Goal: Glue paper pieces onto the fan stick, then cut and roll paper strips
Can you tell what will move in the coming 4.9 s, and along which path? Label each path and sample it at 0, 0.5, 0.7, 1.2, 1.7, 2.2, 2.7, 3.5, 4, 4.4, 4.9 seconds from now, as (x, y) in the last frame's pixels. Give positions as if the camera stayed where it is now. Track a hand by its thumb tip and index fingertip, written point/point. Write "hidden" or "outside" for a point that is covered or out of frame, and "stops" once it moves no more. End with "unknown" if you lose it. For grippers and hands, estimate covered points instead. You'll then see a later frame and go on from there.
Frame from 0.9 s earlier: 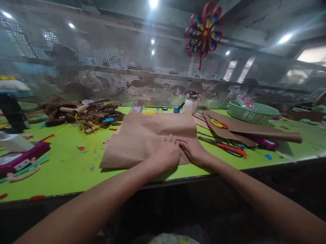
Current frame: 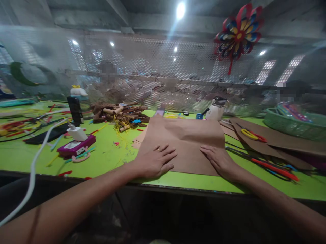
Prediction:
large brown kraft paper sheet: (183, 139) (183, 140) (183, 139) (183, 140) (183, 140) (180, 138) (182, 134) (187, 129) (185, 133) (187, 134) (188, 134)
orange and black utility knife: (270, 167) (270, 167) (270, 167) (270, 167) (270, 167) (270, 167) (261, 152) (254, 145) (268, 172) (275, 177) (279, 178)
left hand: (174, 167)/(178, 154) (156, 164)/(166, 156) (146, 164)/(157, 154) (172, 178)/(173, 156) (146, 196)/(143, 168) (175, 161)/(169, 157) (204, 154)/(202, 150) (204, 149)/(206, 140) (206, 154)/(208, 150) (213, 157)/(210, 151) (213, 157)/(211, 151)
right hand: (209, 158)/(200, 151) (208, 157)/(200, 151) (209, 158)/(201, 150) (209, 157)/(200, 151) (209, 157)/(201, 150) (207, 155)/(200, 149) (255, 153)/(250, 150) (256, 152)/(247, 144) (281, 179)/(262, 170) (286, 184)/(265, 173) (290, 186)/(269, 176)

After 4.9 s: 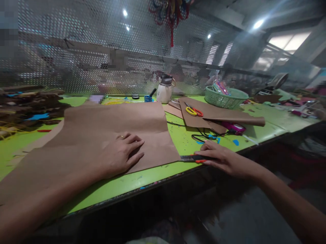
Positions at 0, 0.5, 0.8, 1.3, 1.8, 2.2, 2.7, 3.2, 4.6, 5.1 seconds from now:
large brown kraft paper sheet: (110, 131) (108, 133) (107, 134) (107, 136) (106, 137) (105, 139) (107, 141) stops
orange and black utility knife: (198, 159) (194, 161) (192, 164) (178, 167) (167, 173) (153, 179) (171, 183) (165, 185) (109, 214) (73, 233)
left hand: (144, 153)/(146, 145) (144, 154)/(145, 146) (144, 154)/(145, 147) (143, 155)/(144, 148) (143, 156)/(144, 148) (142, 156)/(143, 150) (153, 155)/(148, 156) (134, 163)/(143, 158) (133, 164)/(143, 158) (127, 169)/(138, 167)
right hand: (205, 163)/(193, 157) (202, 165)/(190, 158) (200, 168)/(188, 160) (185, 171)/(177, 165) (175, 177)/(164, 169) (162, 182)/(153, 175) (181, 184)/(169, 173) (175, 185)/(164, 175) (126, 214)/(114, 202) (94, 227)/(89, 216)

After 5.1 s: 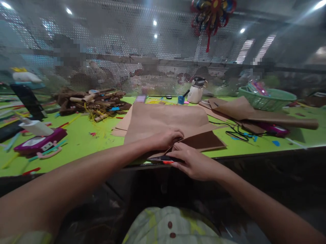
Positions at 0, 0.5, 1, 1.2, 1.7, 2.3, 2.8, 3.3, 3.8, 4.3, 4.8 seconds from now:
large brown kraft paper sheet: (167, 122) (165, 124) (164, 125) (164, 126) (164, 125) (162, 122) (161, 112) (158, 109) stops
long brown paper strip: hidden hidden hidden hidden hidden (171, 144) (169, 141) (169, 139) (168, 140) (168, 136) (164, 128)
orange and black utility knife: (167, 160) (165, 162) (154, 163) (145, 165) (138, 166) (151, 200) (220, 123) hidden hidden hidden (222, 130)
left hand: (178, 143)/(185, 143) (164, 147)/(171, 149) (162, 147)/(169, 146) (161, 147)/(169, 147) (161, 147)/(168, 146) (160, 146)/(168, 146) (167, 145)/(168, 133) (167, 144)/(170, 130) (168, 141)/(168, 131) (163, 131)/(162, 134) (160, 124)/(161, 126)
right hand: (171, 164)/(164, 160) (172, 166)/(164, 161) (161, 169)/(155, 165) (153, 171)/(148, 167) (144, 172)/(144, 168) (171, 206)/(166, 204) (220, 125)/(219, 121) (216, 116)/(216, 111) (222, 126)/(219, 123) (224, 124)/(216, 130) (228, 110)/(225, 115)

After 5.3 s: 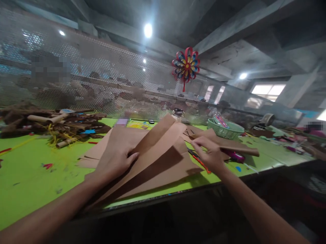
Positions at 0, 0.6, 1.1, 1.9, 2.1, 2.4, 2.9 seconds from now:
large brown kraft paper sheet: (133, 142) (152, 157) (144, 147) (152, 165) (152, 168) (158, 168) (172, 145)
long brown paper strip: (144, 156) (123, 167) (138, 173) (125, 155) (126, 155) (127, 155) hidden
left hand: (139, 153)/(141, 154) (129, 152)/(132, 150) (137, 168)/(140, 172) (115, 152)/(117, 152) unknown
right hand: (194, 146)/(191, 146) (170, 144)/(166, 135) (165, 138)/(164, 137) (174, 136)/(174, 137) (175, 137)/(174, 136) (184, 134)/(183, 133) (216, 112)/(217, 110)

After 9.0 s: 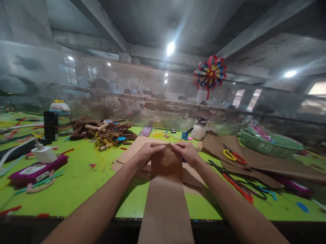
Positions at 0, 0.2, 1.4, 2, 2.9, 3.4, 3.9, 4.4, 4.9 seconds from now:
long brown paper strip: (166, 193) (166, 198) (171, 204) (175, 201) (183, 201) (178, 199) (181, 199) (184, 199) (186, 198)
left hand: (166, 149)/(170, 147) (166, 151)/(168, 149) (164, 151)/(168, 151) (171, 156)/(170, 155) (171, 158)/(170, 154) (167, 153)/(167, 155) (167, 151)/(170, 154) (171, 157)/(169, 162) (173, 159)/(171, 165)
right hand: (173, 145)/(170, 147) (171, 151)/(168, 150) (176, 154)/(175, 151) (175, 157)/(171, 154) (176, 150)/(173, 152) (176, 153)/(172, 152) (176, 155)/(172, 154) (175, 158)/(170, 156) (174, 160)/(169, 156)

